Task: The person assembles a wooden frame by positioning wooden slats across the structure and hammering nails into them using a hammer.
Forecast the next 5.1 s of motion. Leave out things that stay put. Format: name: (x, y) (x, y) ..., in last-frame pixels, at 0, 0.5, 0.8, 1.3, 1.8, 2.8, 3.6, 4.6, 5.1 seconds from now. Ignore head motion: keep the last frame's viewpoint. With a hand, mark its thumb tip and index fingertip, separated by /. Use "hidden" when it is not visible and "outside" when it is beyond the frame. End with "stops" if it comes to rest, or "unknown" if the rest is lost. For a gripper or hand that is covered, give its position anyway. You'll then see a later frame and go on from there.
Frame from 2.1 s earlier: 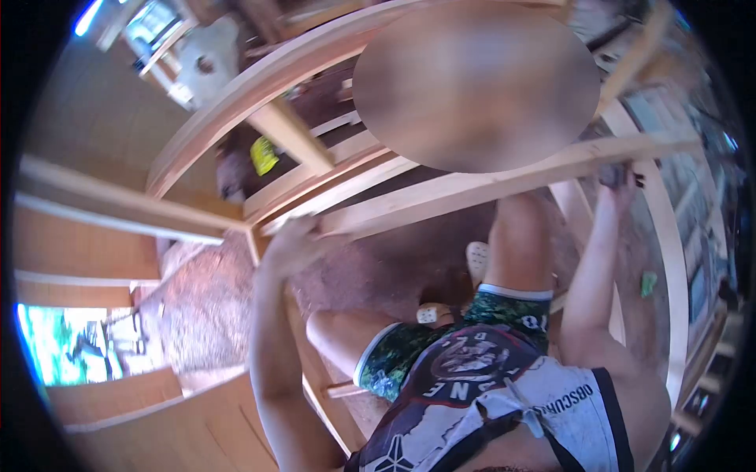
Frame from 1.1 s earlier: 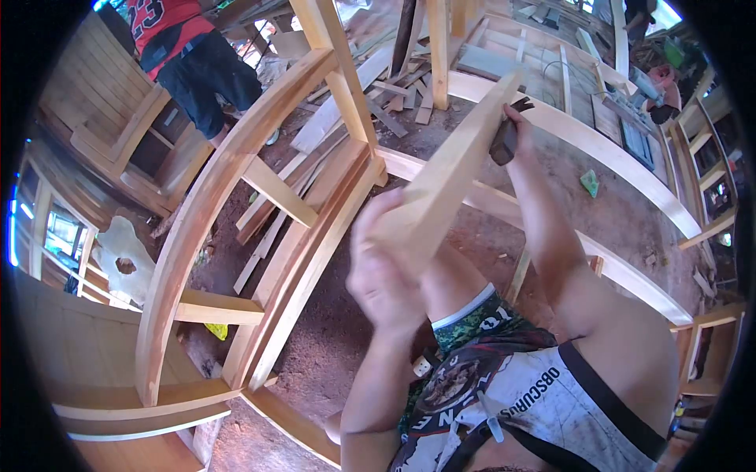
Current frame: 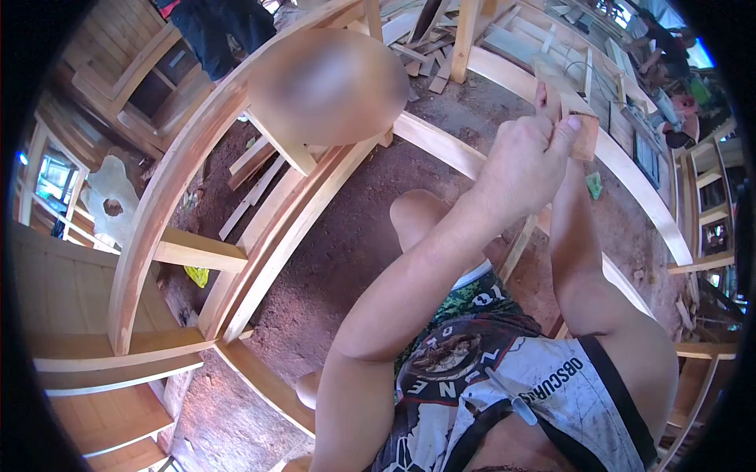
long pale wooden slat: (566, 98) (554, 100) (552, 94) (473, 110) (428, 180) (313, 308) (332, 278) (366, 301) (366, 303)
claw hammer with dark handle: hidden hidden hidden (504, 131) (485, 134) (415, 163) (416, 159) (461, 174) (452, 186)
left hand: (573, 115)/(556, 132) (561, 111)/(547, 124) (565, 110)/(550, 123) (425, 140)/(423, 147) (350, 269)/(346, 255) (260, 377)/(263, 393) (410, 276)/(410, 273) (323, 334)/(327, 333) (322, 337)/(327, 334)
right hand: (566, 96)/(555, 79) (563, 98)/(549, 89) (564, 97)/(550, 89) (506, 110)/(495, 112) (495, 101)/(469, 102) (404, 148)/(399, 149) (407, 145)/(399, 146) (463, 165)/(452, 163) (455, 172)/(442, 174)

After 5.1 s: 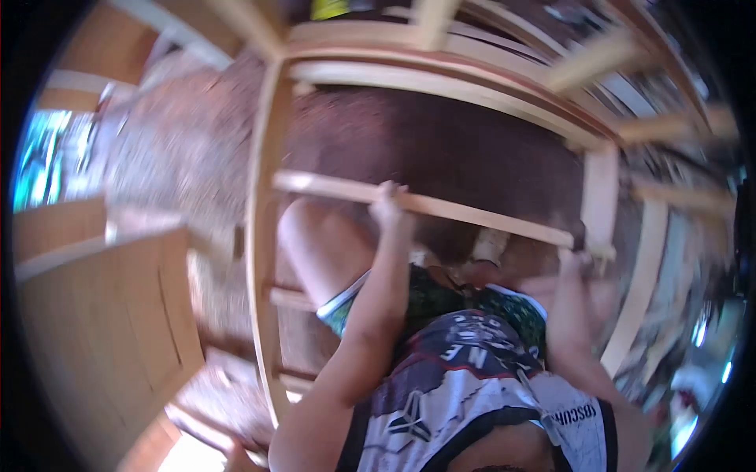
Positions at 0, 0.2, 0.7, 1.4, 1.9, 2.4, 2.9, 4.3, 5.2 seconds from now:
long pale wooden slat: (446, 209) (463, 220) (478, 224) (479, 220) (457, 214) (457, 209) (457, 208) (423, 214) (423, 192)
claw hammer with dark handle: (579, 241) (568, 252) (554, 249) (620, 244) (595, 314) (586, 278) (587, 271) (337, 189) (313, 200)
left hand: (389, 183)/(391, 185) (384, 182)/(384, 188) (383, 183)/(382, 188) (374, 177)/(376, 178) (382, 177)/(382, 181) (385, 178)/(380, 180) (381, 178)/(379, 180) (356, 170)/(348, 179) (363, 168)/(360, 174)
right hand: (593, 240)/(585, 227) (583, 254)/(576, 243) (573, 255)/(566, 252) (633, 240)/(631, 237) (602, 304)/(596, 301) (594, 266)/(591, 265) (597, 261)/(594, 260) (359, 208)/(357, 201) (334, 212)/(334, 210)

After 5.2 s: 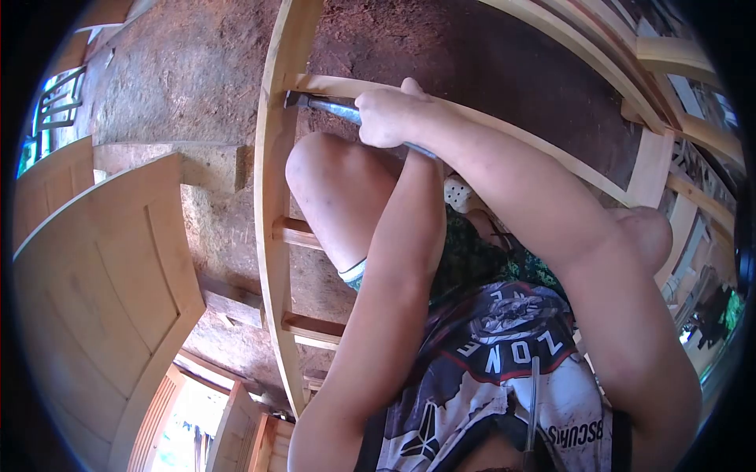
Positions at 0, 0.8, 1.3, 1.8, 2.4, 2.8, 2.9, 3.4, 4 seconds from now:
long pale wooden slat: (484, 122) (483, 123) (490, 127) (491, 126) (491, 127) (494, 129) (494, 128) (510, 142) (586, 177)
claw hammer with dark handle: (350, 114) (555, 211) (415, 155) (414, 158) (417, 154) (420, 153) (424, 153) (605, 237) (652, 292)
left hand: (420, 80)/(412, 87) (410, 80)/(406, 90) (424, 79)/(417, 88) (421, 82)/(418, 89) (424, 82)/(415, 89) (424, 81)/(416, 90) (420, 82)/(416, 89) (399, 83)/(402, 89) (564, 139)/(546, 131)
right hand: (380, 132)/(378, 130) (568, 250)/(563, 232) (417, 171)/(422, 162) (409, 169)/(408, 155) (417, 165)/(420, 150) (423, 170)/(426, 155) (428, 172)/(431, 158) (608, 294)/(608, 281) (648, 283)/(646, 284)

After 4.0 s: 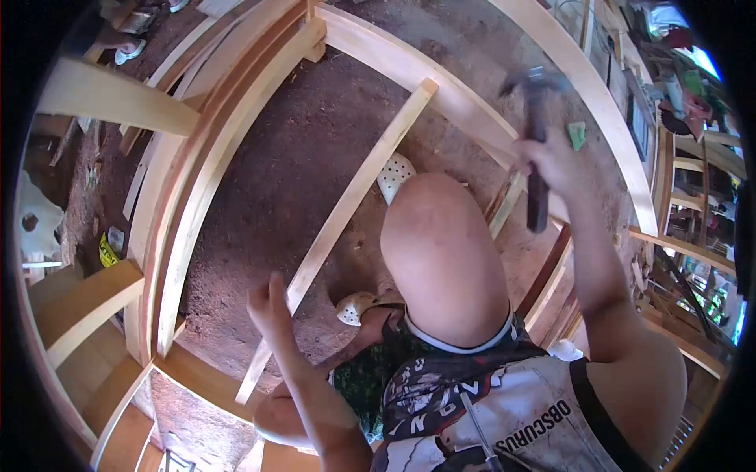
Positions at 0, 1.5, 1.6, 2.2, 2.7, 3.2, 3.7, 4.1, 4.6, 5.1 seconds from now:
long pale wooden slat: (343, 212) (318, 248) stops
claw hammer with dark handle: (536, 136) (448, 156) (445, 155) (440, 156) (421, 165) (426, 165) (471, 122) (466, 96) (464, 100) (436, 167)
left hand: (282, 275)/(279, 282) (362, 205)/(356, 193) (362, 207)/(355, 195) (359, 203)/(353, 191) (360, 203)/(352, 192) stops
right hand: (515, 146)/(520, 142) (440, 124)/(436, 137) (442, 125)/(436, 136) (427, 147)/(430, 156) (401, 146)/(408, 149) (408, 148)/(413, 151) (454, 118)/(463, 114) (449, 92)/(447, 73) (450, 97)/(450, 80) (424, 167)/(430, 173)

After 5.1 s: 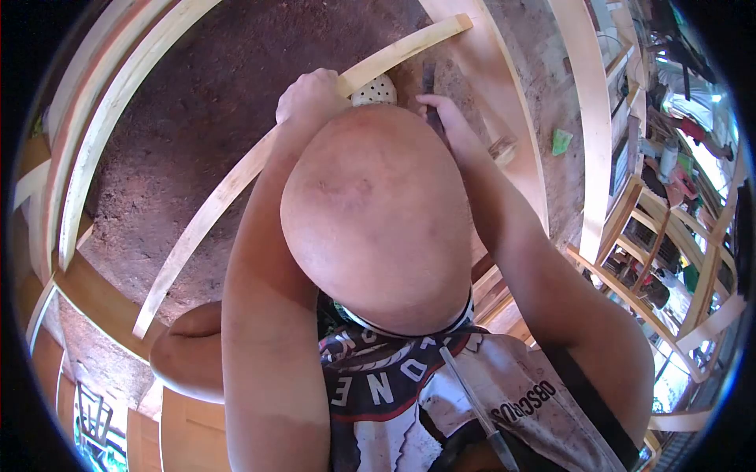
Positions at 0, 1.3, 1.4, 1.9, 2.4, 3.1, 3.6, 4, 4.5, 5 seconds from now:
long pale wooden slat: (262, 151) (266, 148) (272, 143) (337, 98) (501, 1) (525, 3) (517, 11) (489, 15) (313, 107) (357, 76)
claw hammer with dark handle: (431, 104) (531, 114) (543, 116) (529, 122) (558, 53) (555, 49) (548, 45) (530, 54) (543, 43) (574, 54)
left hand: (342, 103)/(332, 90) (338, 103)/(328, 96) (338, 102)/(329, 96) (322, 115)/(310, 112) (571, 74)/(542, 67) (591, 74)/(566, 73) (582, 86)/(557, 84) (557, 89)/(531, 87) (298, 133)/(284, 127) (357, 133)/(342, 125)
right hand: (418, 99)/(421, 107) (519, 92)/(523, 89) (530, 95)/(534, 90) (518, 117)/(521, 105) (558, 62)/(550, 56) (565, 58)/(560, 65) (558, 56)/(551, 61) (550, 63)/(544, 69) (545, 51)/(536, 55) (579, 61)/(567, 65)

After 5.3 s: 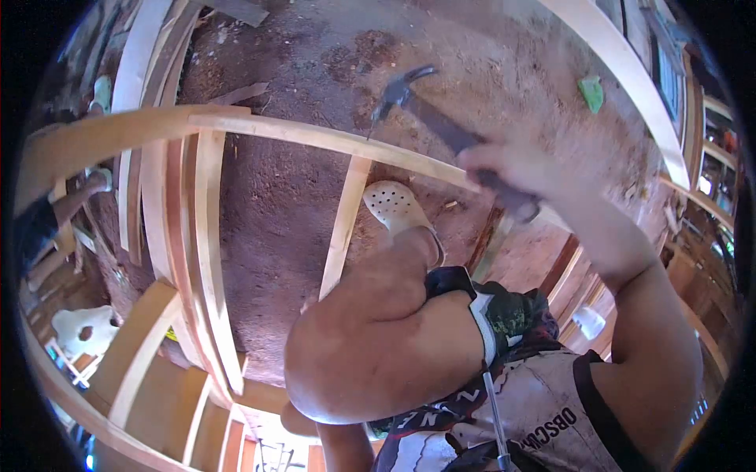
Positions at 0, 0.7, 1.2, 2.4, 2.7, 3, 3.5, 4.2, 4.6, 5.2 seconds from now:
long pale wooden slat: (335, 257) (341, 242) (348, 237) (348, 235) (346, 238) (346, 239) (346, 240) (339, 241) (325, 310) (312, 386)
claw hammer with dark handle: (451, 135) (560, 52) (538, 72) (525, 69) (453, 103) (495, 92) (452, 127) (446, 134) (511, 193) outside
left hand: (447, 304)/(438, 285) (462, 268)/(449, 260) (469, 255)/(456, 251) (467, 248)/(453, 249) (468, 247)/(456, 248) (465, 248)/(454, 250) (461, 251)/(449, 254) (345, 283)/(339, 283) (337, 302)/(334, 291) (307, 417)/(313, 412)
right hand: (472, 146)/(474, 152) (546, 33)/(533, 44) (513, 64)/(504, 66) (499, 56)/(492, 65) (469, 105)/(469, 111) (485, 72)/(482, 85) (465, 114)/(470, 123) (467, 147)/(470, 152) (482, 228)/(481, 198) (351, 471)/(358, 452)

